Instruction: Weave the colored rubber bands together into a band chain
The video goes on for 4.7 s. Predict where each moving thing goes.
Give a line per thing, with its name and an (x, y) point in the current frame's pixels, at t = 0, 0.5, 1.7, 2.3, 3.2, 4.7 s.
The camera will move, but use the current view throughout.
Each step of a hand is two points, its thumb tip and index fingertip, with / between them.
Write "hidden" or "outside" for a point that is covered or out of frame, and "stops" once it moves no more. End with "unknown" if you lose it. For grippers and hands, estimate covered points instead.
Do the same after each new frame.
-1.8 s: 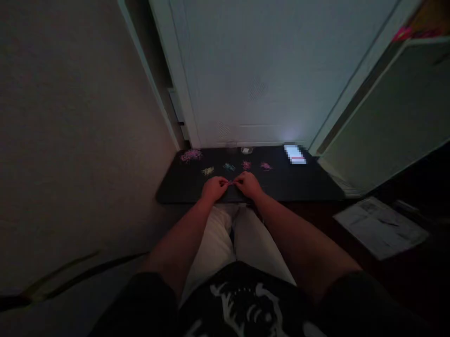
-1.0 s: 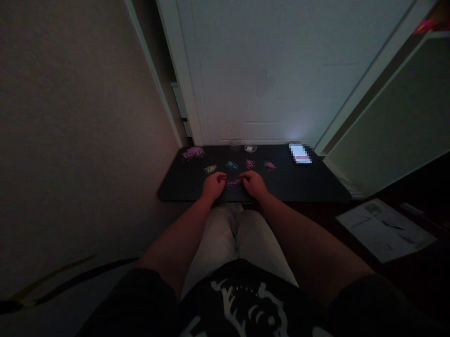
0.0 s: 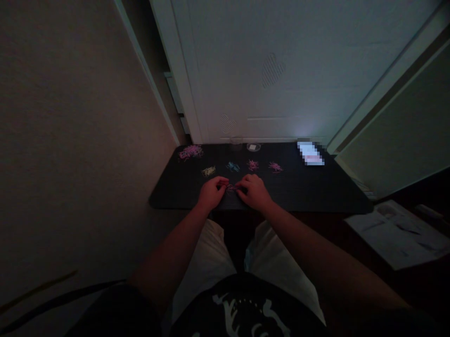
pink-purple rubber band chain: (232, 188) (233, 187) (236, 186) (238, 182) stops
left hand: (225, 187)/(228, 182) (226, 192)/(230, 184) (232, 190)/(234, 185) (239, 187)/(239, 181) (238, 185)/(237, 179) (237, 178)/(238, 178)
right hand: (238, 190)/(236, 188) (240, 186)/(238, 188) (243, 184)/(239, 183) (241, 184)/(239, 183) (245, 176)/(243, 176) (243, 177)/(241, 177)

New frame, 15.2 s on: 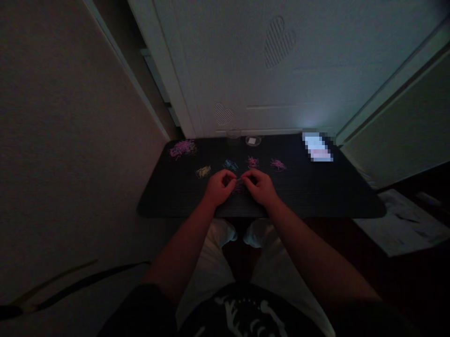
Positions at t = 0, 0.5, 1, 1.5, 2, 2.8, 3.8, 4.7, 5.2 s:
right hand: (244, 179)/(242, 180) (243, 180)/(242, 180) (244, 180)/(243, 181) (244, 181)/(243, 183) (245, 178)/(245, 181) (252, 171)/(253, 182) (241, 180)/(240, 185) (243, 182)/(241, 181) (247, 174)/(245, 177)

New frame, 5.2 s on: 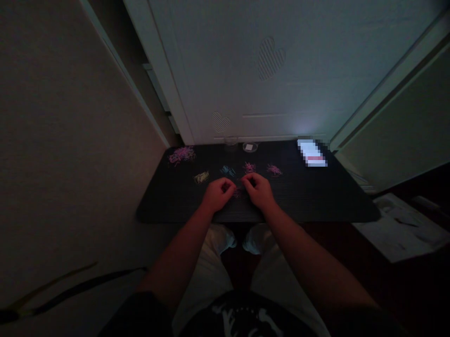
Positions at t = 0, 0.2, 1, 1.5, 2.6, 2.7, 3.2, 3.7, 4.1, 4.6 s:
right hand: (244, 180)/(242, 182) (253, 172)/(251, 174) (246, 191)/(242, 182) (245, 190)/(243, 191) (245, 193)/(242, 188) (244, 195)/(241, 188) stops

